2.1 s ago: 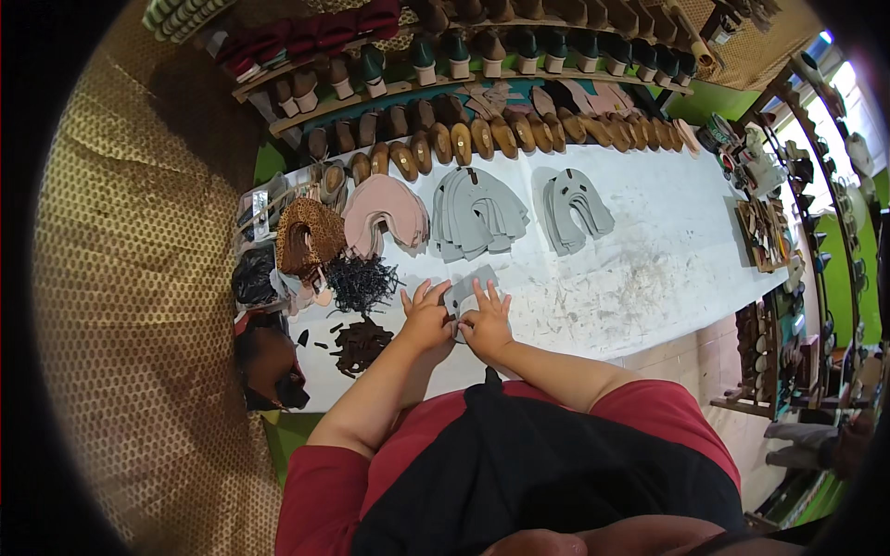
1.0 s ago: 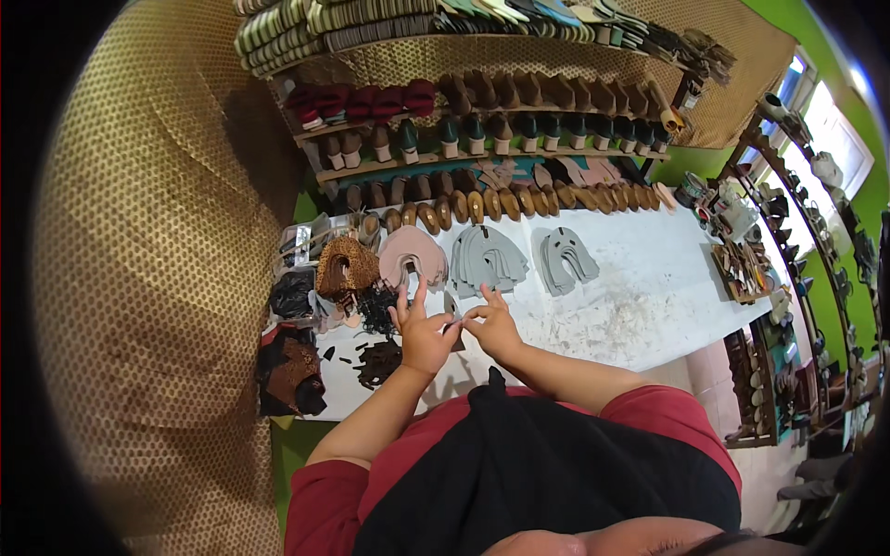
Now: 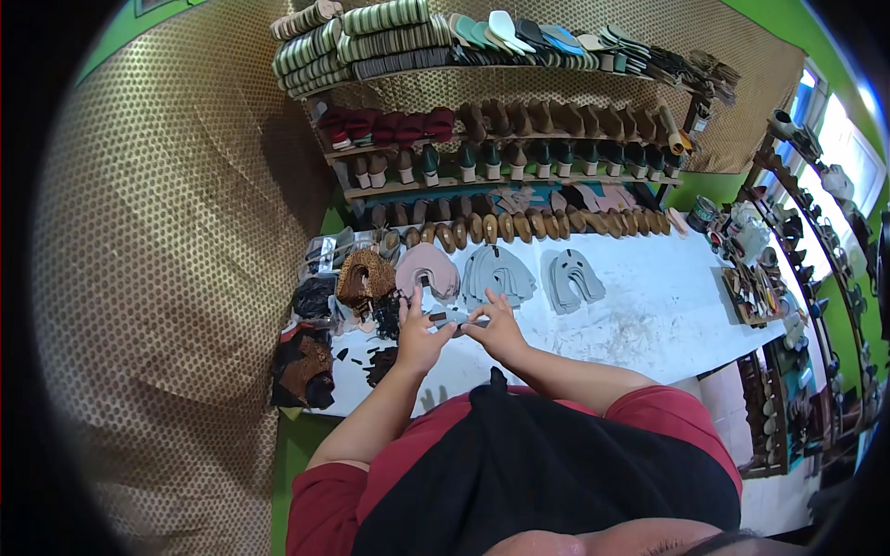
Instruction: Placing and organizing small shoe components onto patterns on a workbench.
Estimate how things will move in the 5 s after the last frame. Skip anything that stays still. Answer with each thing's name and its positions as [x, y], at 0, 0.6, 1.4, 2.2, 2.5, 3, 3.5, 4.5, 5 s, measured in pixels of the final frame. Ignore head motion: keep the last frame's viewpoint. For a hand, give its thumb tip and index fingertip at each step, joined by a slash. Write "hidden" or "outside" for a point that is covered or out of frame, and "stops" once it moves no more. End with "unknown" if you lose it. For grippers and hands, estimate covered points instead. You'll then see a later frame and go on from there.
grey U-shaped shoe upper: [456, 320] [481, 349] [471, 350] [471, 350] [473, 351] [473, 350] [479, 350] [484, 342] [468, 343]
left hand: [454, 328]/[451, 315] [470, 353]/[475, 339] [449, 364]/[431, 344] [459, 355]/[450, 354] [457, 360]/[455, 343] [458, 363]/[458, 362] [466, 360]/[461, 359] [469, 374]/[472, 345] [469, 386]/[464, 358]
right hand: [470, 324]/[469, 319] [493, 341]/[478, 341] [497, 353]/[502, 331] [482, 389]/[476, 368] [489, 383]/[486, 377] [486, 384]/[483, 376] [491, 388]/[481, 377] [489, 385]/[482, 371] [468, 369]/[467, 342]

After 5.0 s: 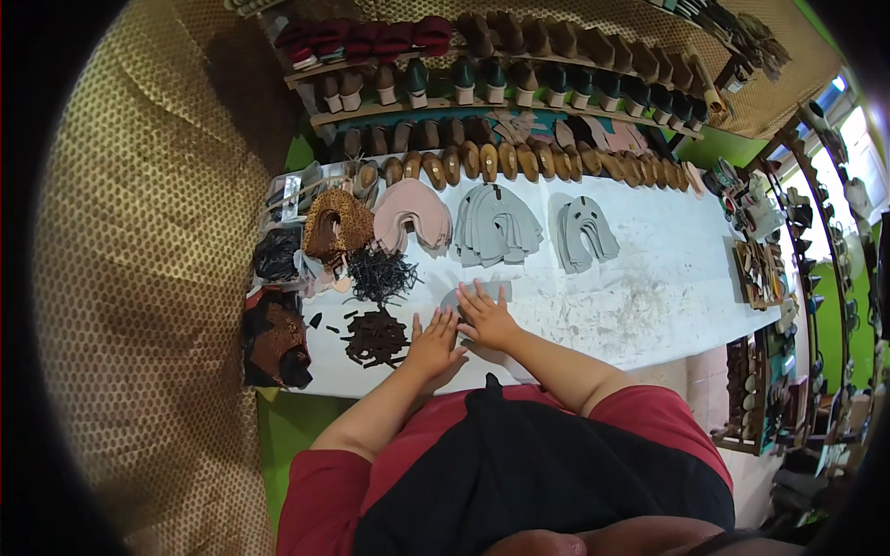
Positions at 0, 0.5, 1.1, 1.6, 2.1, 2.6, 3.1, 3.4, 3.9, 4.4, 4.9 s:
grey U-shaped shoe upper: [462, 300] [463, 311] [464, 310] [464, 312] stops
small dark strip: hidden hidden [466, 293] [461, 294] [449, 289] [448, 293] [449, 289] [450, 287] [437, 297] [449, 296] [449, 302]
left hand: [464, 351]/[457, 317] [374, 378]/[343, 346] [380, 388]/[350, 346] [380, 388]/[335, 341] [378, 390]/[334, 343] unknown
right hand: [462, 331]/[461, 299] [462, 291]/[464, 279] [471, 291]/[475, 291] [467, 291]/[467, 289] [455, 293]/[453, 289] [452, 290]/[451, 287] [460, 284]/[460, 281] [454, 290]/[451, 280] [450, 303]/[440, 293] [450, 296]/[452, 292] [455, 303]/[452, 297]

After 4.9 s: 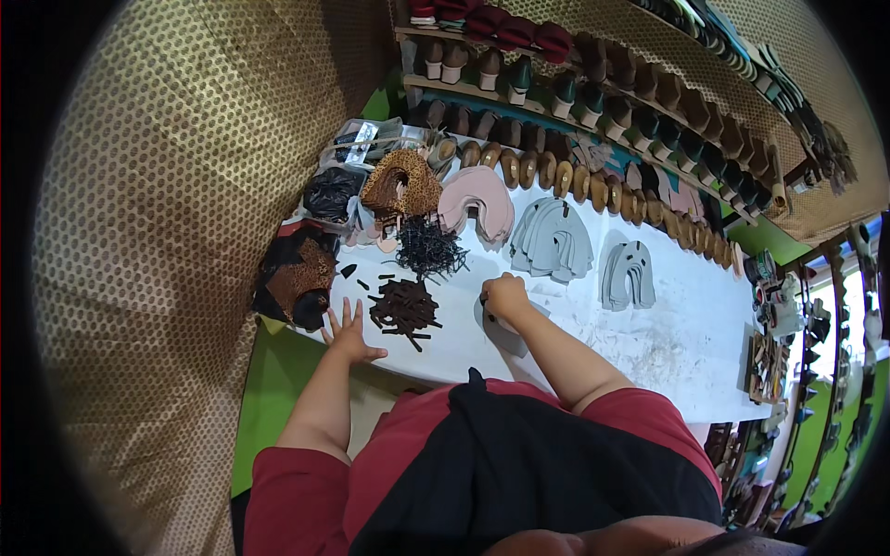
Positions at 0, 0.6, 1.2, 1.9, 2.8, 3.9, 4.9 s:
right hand: [489, 300]/[487, 294] [488, 295]/[493, 295] [487, 299]/[492, 297] [488, 326]/[487, 296] [460, 304]/[468, 259] unknown

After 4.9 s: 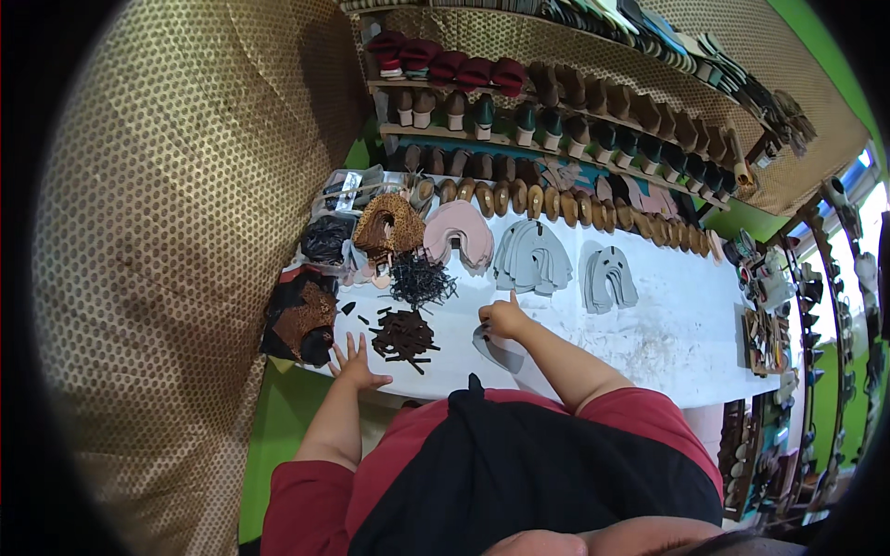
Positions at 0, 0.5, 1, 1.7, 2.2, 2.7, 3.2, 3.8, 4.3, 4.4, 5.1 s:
grey U-shaped shoe upper: [491, 343] [503, 324] [570, 326] [615, 286] [601, 270] [611, 267] stops
grey U-shaped shoe upper: [534, 246] [534, 246] [534, 246] [534, 246] [534, 246] [534, 246] [532, 243] [605, 291] [533, 336] [536, 336] [528, 338]
right hand: [487, 334]/[486, 326] [512, 326]/[517, 314] [582, 322]/[587, 314] [621, 292]/[622, 286] [600, 261]/[602, 251] [542, 245]/[544, 231] [538, 244]/[536, 237] [599, 290]/[598, 288] [525, 326]/[517, 323] [496, 322]/[483, 306] [502, 353]/[508, 323]

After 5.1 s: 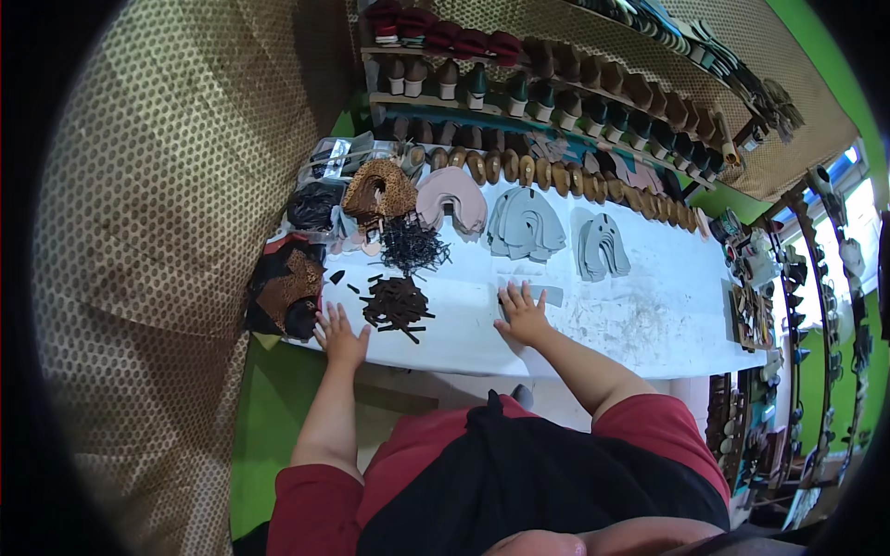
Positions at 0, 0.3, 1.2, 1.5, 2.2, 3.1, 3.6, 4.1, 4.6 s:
right hand: [497, 322]/[503, 290] [444, 324]/[445, 308] [527, 307]/[525, 297] [523, 312]/[524, 306] [514, 303]/[513, 299] [513, 303]/[511, 293] [526, 323]/[517, 301] stops

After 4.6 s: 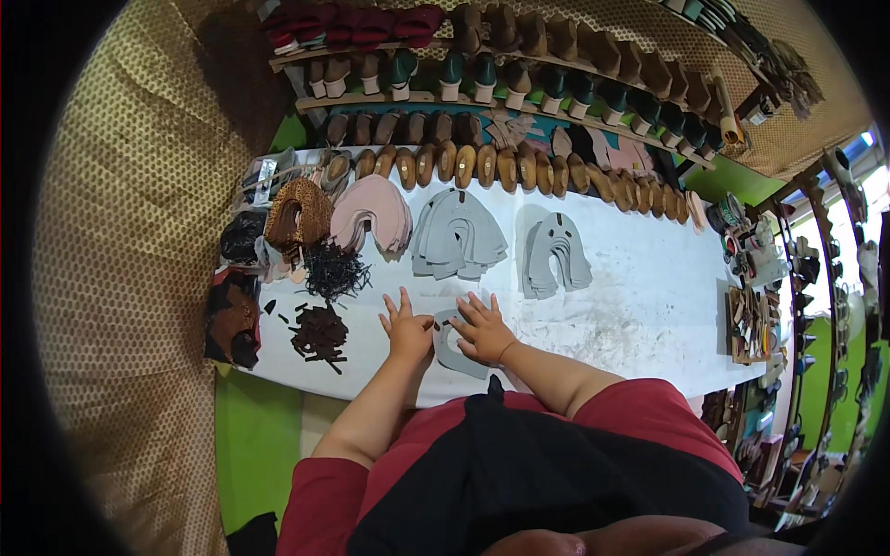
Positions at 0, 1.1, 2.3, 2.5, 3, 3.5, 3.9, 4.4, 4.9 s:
small dark strip: hidden hidden hidden hidden [413, 370] [440, 344] [444, 343] [440, 341] hidden
left hand: [435, 326]/[436, 323] [446, 346]/[444, 316] [335, 364]/[335, 363] [340, 362]/[335, 364] [406, 370]/[404, 362] [426, 363]/[422, 329] [434, 370]/[441, 341] [425, 351]/[425, 325] [436, 342]/[433, 339]
right hand: [460, 344]/[452, 321] [459, 342]/[458, 308] [467, 330]/[471, 297] [470, 324]/[477, 292] [418, 378]/[421, 370] [445, 349]/[449, 350] [446, 344]/[452, 342] [447, 363]/[444, 343] [446, 365]/[444, 341]

